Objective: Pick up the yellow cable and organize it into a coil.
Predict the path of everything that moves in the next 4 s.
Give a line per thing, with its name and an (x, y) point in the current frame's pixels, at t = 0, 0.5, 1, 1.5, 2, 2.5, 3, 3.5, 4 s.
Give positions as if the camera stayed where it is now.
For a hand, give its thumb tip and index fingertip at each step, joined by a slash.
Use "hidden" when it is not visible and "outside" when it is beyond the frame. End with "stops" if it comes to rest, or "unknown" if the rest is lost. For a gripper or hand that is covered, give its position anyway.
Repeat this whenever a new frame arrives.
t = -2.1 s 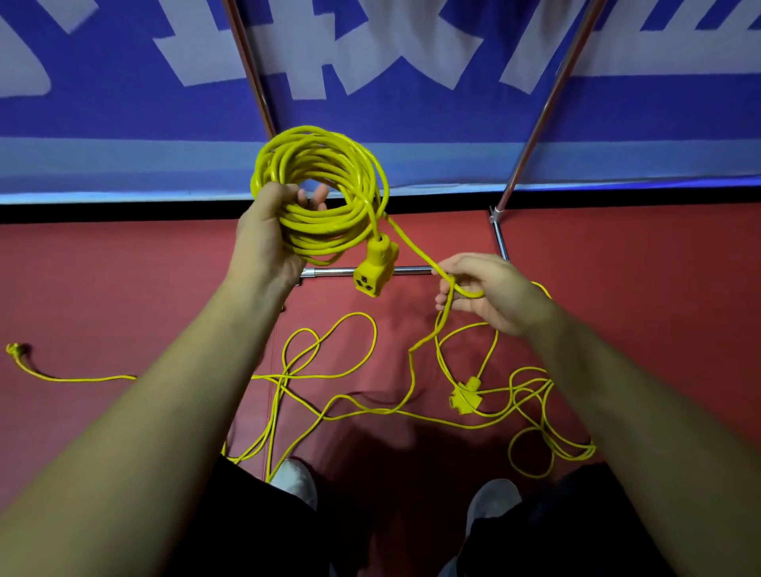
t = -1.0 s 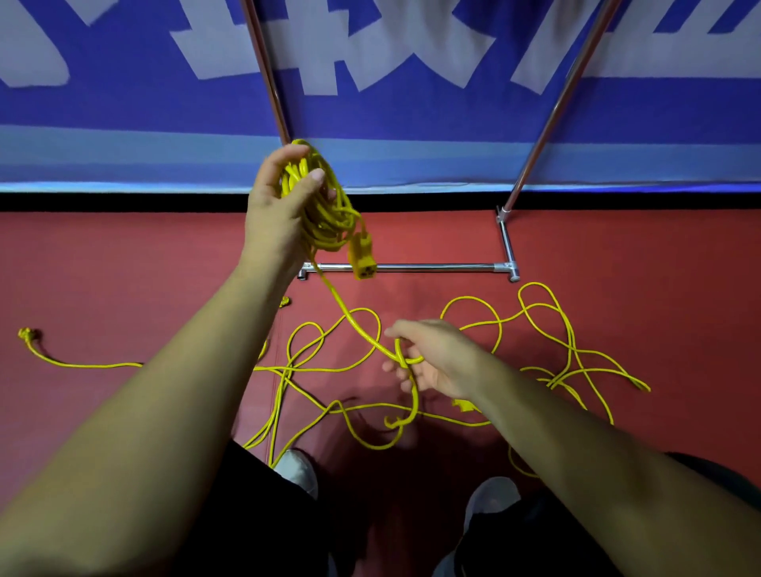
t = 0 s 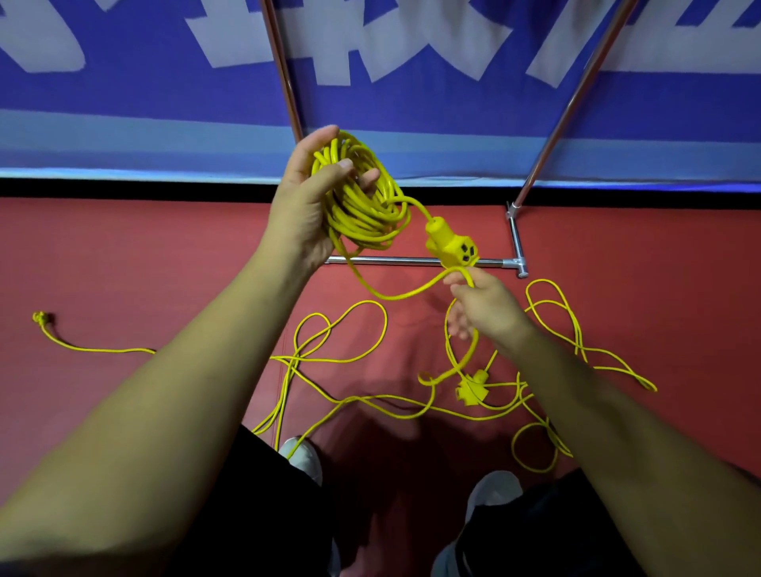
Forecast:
yellow extension cable: (360, 200) (332, 217) (391, 281) (404, 294) (409, 250) (382, 216) (374, 215) (374, 210) (374, 219)
left hand: (351, 169)/(342, 139) (337, 175)/(325, 150) (421, 266)/(426, 254) (419, 294)/(446, 268) (395, 231)/(431, 188) (353, 183)/(372, 148) (344, 183)/(351, 156) (356, 176)/(342, 155) (381, 193)/(361, 160)
right hand: (455, 286)/(445, 285) (465, 236)/(434, 264) (445, 273)/(420, 275) (462, 237)/(467, 242) (483, 238)/(478, 251) (475, 277)/(472, 291) (444, 307)/(434, 313) (409, 319)/(394, 331) (388, 333)/(376, 330)

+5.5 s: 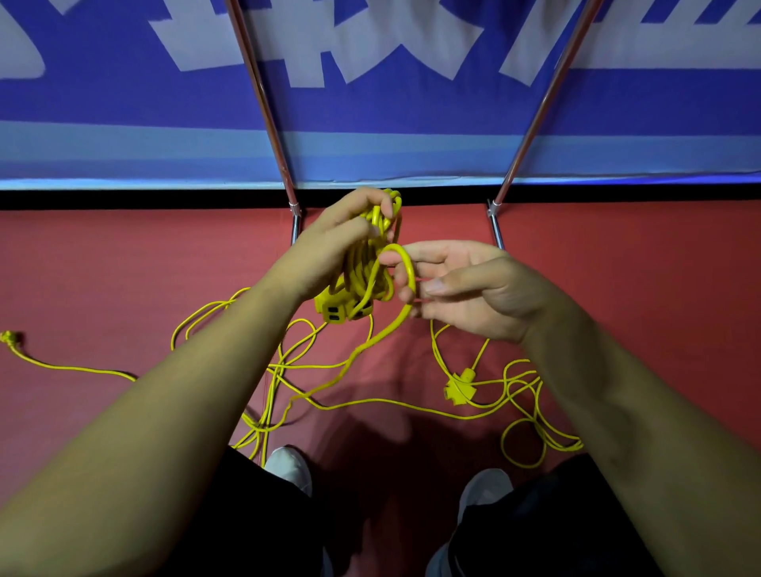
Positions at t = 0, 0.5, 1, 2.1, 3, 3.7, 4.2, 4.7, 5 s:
yellow extension cable: (363, 268) (367, 287) (340, 286) (376, 234) (325, 209) (336, 225) (345, 241) (364, 282) (369, 287)
left hand: (378, 236)/(391, 218) (398, 283)/(413, 252) (394, 268)/(389, 259) (338, 172)/(359, 159) (281, 152)/(280, 152) (339, 160)/(332, 157) (370, 201)/(366, 197) (398, 229)/(406, 242) (408, 288)/(416, 266)
right hand: (422, 294)/(379, 270) (424, 282)/(387, 279) (458, 257)/(438, 261) (439, 251)/(441, 261) (374, 316)/(366, 312) (368, 311)/(332, 310) (438, 272)/(372, 287) (464, 245)/(424, 246) (458, 249)/(443, 247)

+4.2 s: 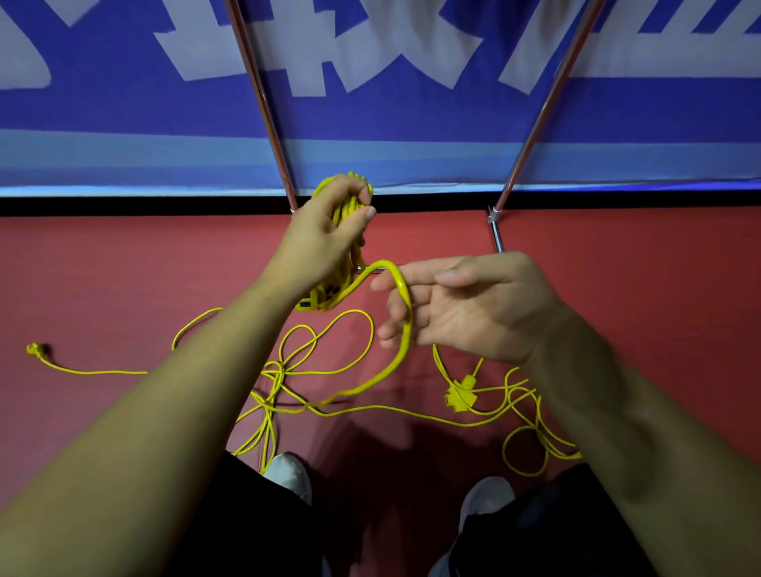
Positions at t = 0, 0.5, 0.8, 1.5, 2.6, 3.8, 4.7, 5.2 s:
yellow extension cable: (345, 250) (363, 290) (368, 295) (381, 275) (316, 217) (344, 262) (380, 311) (379, 285)
left hand: (369, 210)/(365, 206) (398, 238)/(405, 250) (408, 296)/(415, 274) (374, 236)/(397, 205) (267, 181)/(262, 152) (365, 216)/(366, 191) (394, 304)/(426, 269) (374, 234)/(396, 199)
right hand: (436, 281)/(370, 296) (463, 254)/(423, 255) (457, 257)/(442, 255) (459, 251)/(466, 250) (414, 330)/(404, 319) (421, 293)/(372, 285) (465, 221)/(460, 223) (464, 246)/(458, 252)

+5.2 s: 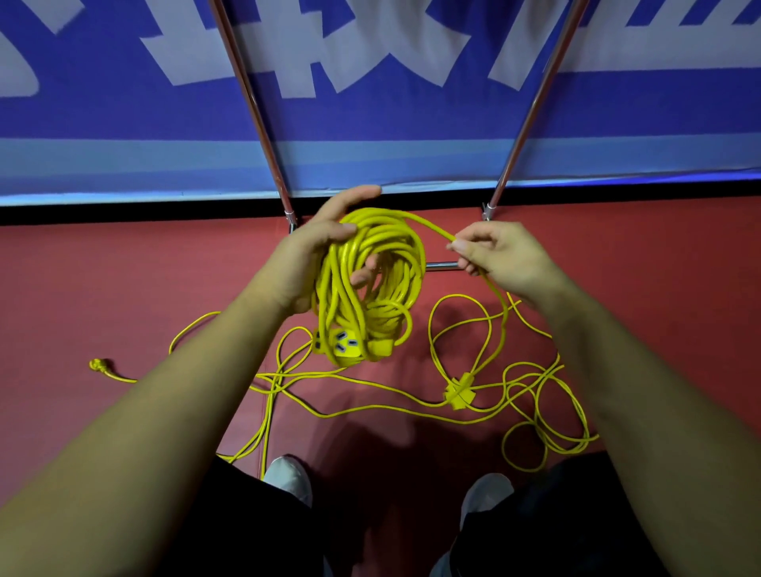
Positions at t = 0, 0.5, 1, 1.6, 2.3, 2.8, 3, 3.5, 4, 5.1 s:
yellow extension cable: (371, 285) (327, 230) (307, 227) (324, 236) (356, 316) (373, 310) (371, 298) (346, 249) (298, 213) (364, 295)
left hand: (363, 235)/(385, 198) (276, 189)/(286, 158) (260, 178)/(253, 171) (316, 179)/(303, 147) (414, 277)/(413, 279) (400, 280)/(420, 246) (372, 244)/(400, 228) (300, 180)/(327, 157) (266, 176)/(250, 139) (405, 268)/(406, 241)
right hand: (455, 244)/(449, 250) (422, 289)/(415, 299) (377, 336)/(364, 329) (384, 311)/(346, 320) (433, 261)/(417, 244) (428, 251)/(444, 248) (448, 244)/(464, 250) (433, 266)/(434, 278) (392, 325)/(382, 334) (427, 277)/(410, 284)

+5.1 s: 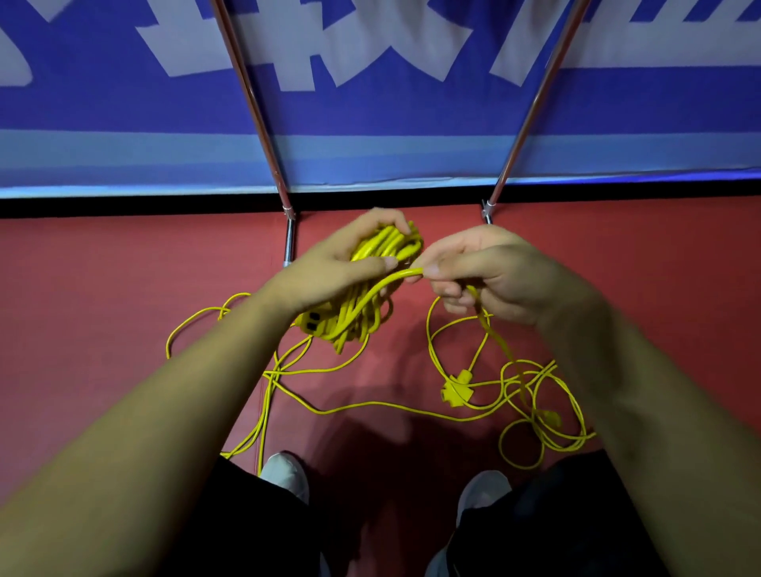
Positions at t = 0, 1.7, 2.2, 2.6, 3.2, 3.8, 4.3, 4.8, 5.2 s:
yellow extension cable: (363, 292) (317, 214) (310, 228) (360, 291) (377, 290) (372, 273) (372, 275) (371, 278) (377, 281)
left hand: (404, 264)/(405, 237) (235, 152)/(255, 140) (307, 166)/(286, 147) (405, 254)/(399, 229) (389, 260)/(400, 213) (364, 231)/(370, 184) (365, 239)/(379, 188) (365, 243)/(378, 191) (377, 253)/(392, 199)
right hand: (426, 274)/(409, 280) (395, 351)/(398, 362) (370, 348)/(366, 351) (401, 293)/(405, 289) (424, 241)/(425, 232) (406, 250)/(412, 233) (406, 258)/(409, 243) (397, 251)/(410, 222) (394, 275)/(428, 252)

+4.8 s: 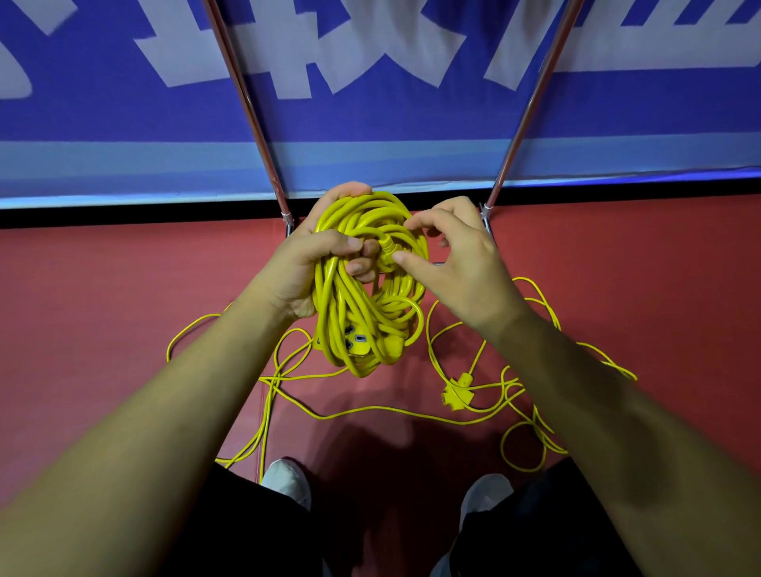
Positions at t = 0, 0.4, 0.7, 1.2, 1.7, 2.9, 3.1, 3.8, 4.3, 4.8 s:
yellow extension cable: (369, 283) (374, 286) (375, 273) (379, 259) (366, 263) (371, 267) (367, 269) (356, 293) (355, 294) (362, 284)
left hand: (362, 249)/(374, 198) (374, 259)/(388, 205) (378, 248)/(386, 192) (382, 241)/(381, 179) (370, 247)/(370, 186) (375, 251)/(384, 192) (373, 250)/(384, 191) (365, 269)/(384, 216) (376, 284)/(390, 223) (370, 264)/(383, 200)
right hand: (394, 256)/(407, 228) (392, 280)/(425, 257) (397, 256)/(435, 246) (416, 230)/(432, 241) (430, 234)/(417, 240) (433, 258)/(420, 236) (430, 259)/(415, 237) (411, 279)/(406, 267) (397, 279)/(410, 279) (385, 274)/(396, 194)

